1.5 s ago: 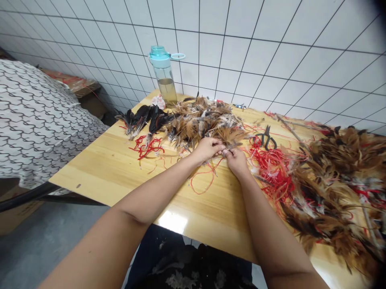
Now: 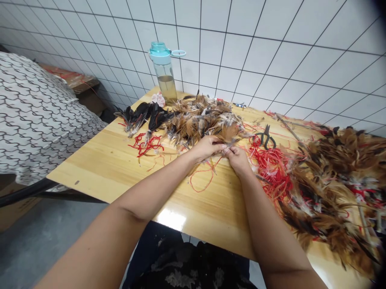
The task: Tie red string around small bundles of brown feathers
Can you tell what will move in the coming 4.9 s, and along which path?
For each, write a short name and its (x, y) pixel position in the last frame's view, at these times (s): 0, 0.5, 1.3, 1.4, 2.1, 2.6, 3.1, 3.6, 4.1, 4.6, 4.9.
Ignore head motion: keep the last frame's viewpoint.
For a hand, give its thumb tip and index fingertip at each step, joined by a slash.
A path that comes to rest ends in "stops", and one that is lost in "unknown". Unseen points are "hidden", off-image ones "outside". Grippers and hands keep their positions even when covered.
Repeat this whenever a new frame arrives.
left hand: (230, 149)/(227, 147) (230, 143)/(225, 144) (229, 140)/(222, 145) (228, 140)/(222, 143) (229, 140)/(221, 144) (227, 141)/(220, 145) (228, 149)/(230, 142) (230, 148)/(229, 143) (214, 136)/(216, 131) (158, 150)/(158, 149) (153, 137)/(153, 138)
right hand: (222, 149)/(222, 153) (224, 149)/(222, 151) (223, 147)/(224, 152) (225, 146)/(224, 153) (223, 148)/(223, 151) (226, 145)/(224, 149) (223, 151)/(224, 154) (222, 150)/(224, 154) (227, 146)/(230, 150) stops

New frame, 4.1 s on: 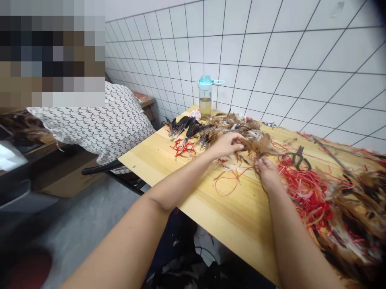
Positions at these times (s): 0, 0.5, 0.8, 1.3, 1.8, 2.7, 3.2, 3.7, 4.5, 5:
small bundle of brown feathers: (259, 149) (259, 149) (260, 149) (260, 149) (259, 149) (253, 150) (242, 169) (239, 156) (230, 169) (248, 150)
left hand: (242, 147)/(244, 143) (191, 154)/(191, 153) (190, 142)/(190, 143) (206, 147)/(207, 148) (223, 157)/(223, 160) (238, 159)/(238, 162) (245, 162)/(241, 165) (238, 161)/(239, 164) (238, 156)/(235, 161) (246, 161)/(247, 160)

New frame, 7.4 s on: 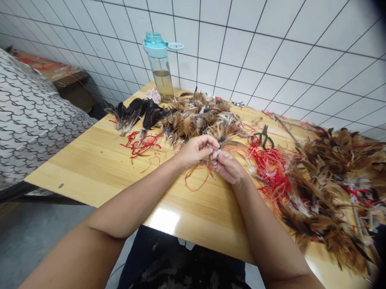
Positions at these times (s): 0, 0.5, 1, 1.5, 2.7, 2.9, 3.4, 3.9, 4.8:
left hand: (217, 152)/(217, 148) (216, 149)/(218, 149) (215, 147)/(218, 151) (212, 146)/(215, 147) (218, 158)/(217, 155) (215, 151)/(215, 154) (217, 147)/(215, 145) (219, 152)/(220, 151) (217, 148)/(221, 146)
right hand: (218, 154)/(214, 157) (215, 152)/(213, 156) (217, 147)/(215, 155) (210, 148)/(210, 156) (211, 156)/(206, 157) (211, 153)/(209, 159) (213, 149)/(212, 158) (217, 148)/(218, 157) (218, 143)/(218, 157)

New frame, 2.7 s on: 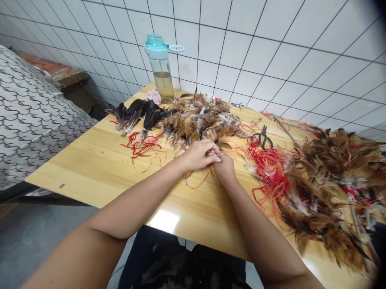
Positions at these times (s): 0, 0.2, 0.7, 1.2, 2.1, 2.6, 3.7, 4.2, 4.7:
small bundle of brown feathers: (220, 144) (218, 142) (219, 139) (221, 137) (220, 134) (223, 136) (221, 145) (214, 146) (212, 154)
left hand: (218, 158)/(218, 155) (216, 151)/(216, 154) (217, 147)/(216, 145) (220, 152)/(220, 151) (217, 148)/(222, 146) (214, 146)/(217, 148) (214, 145)/(214, 146) (210, 144)/(210, 144) (212, 151)/(213, 153)
right hand: (211, 156)/(207, 157) (212, 154)/(209, 160) (214, 149)/(213, 158) (217, 148)/(218, 157) (219, 143)/(218, 157) (218, 143)/(217, 155) (212, 145)/(208, 155) (222, 147)/(222, 147) (216, 153)/(212, 156)

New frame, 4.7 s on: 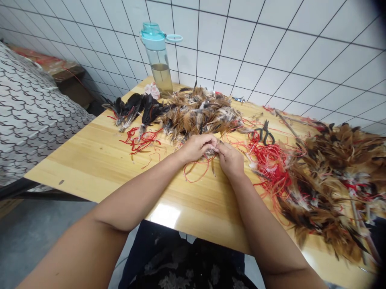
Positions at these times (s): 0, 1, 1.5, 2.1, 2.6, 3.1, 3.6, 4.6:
small bundle of brown feathers: (212, 150) (220, 144) (219, 147) (221, 142) (220, 132) (228, 130) (302, 133) hidden
left hand: (212, 146)/(214, 149) (216, 137)/(209, 143) (214, 136)/(207, 141) (218, 141)/(212, 148) (222, 154)/(218, 158) (214, 141)/(214, 141) (211, 140)/(211, 142) (208, 140)/(207, 143)
right hand: (217, 149)/(213, 152) (228, 143)/(226, 151) (225, 146)/(225, 153) (229, 140)/(226, 149) (222, 150)/(222, 154) (227, 145)/(225, 149) (290, 154)/(285, 158) unknown

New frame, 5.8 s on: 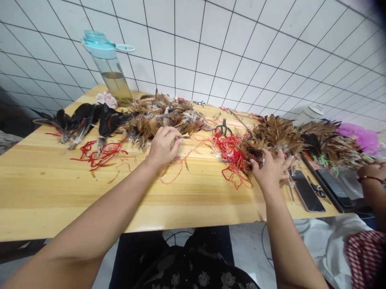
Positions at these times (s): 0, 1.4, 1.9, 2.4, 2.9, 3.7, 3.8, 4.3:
piece of red string: hidden (202, 150) (196, 142) (196, 144) (191, 143) (199, 148) (199, 148) (197, 143)
left hand: (180, 140)/(182, 139) (200, 155)/(202, 149) (194, 145)/(191, 147) (193, 147)/(191, 148) (182, 137)/(179, 138) (197, 155)/(194, 156) (196, 155)/(194, 156) (191, 147)/(187, 150)
right hand: (252, 160)/(263, 151) (206, 144)/(208, 145) (202, 144)/(203, 143) (192, 149)/(194, 154) (200, 144)/(201, 149) (204, 141)/(203, 149) (204, 141)/(204, 149) (211, 138)/(212, 147)

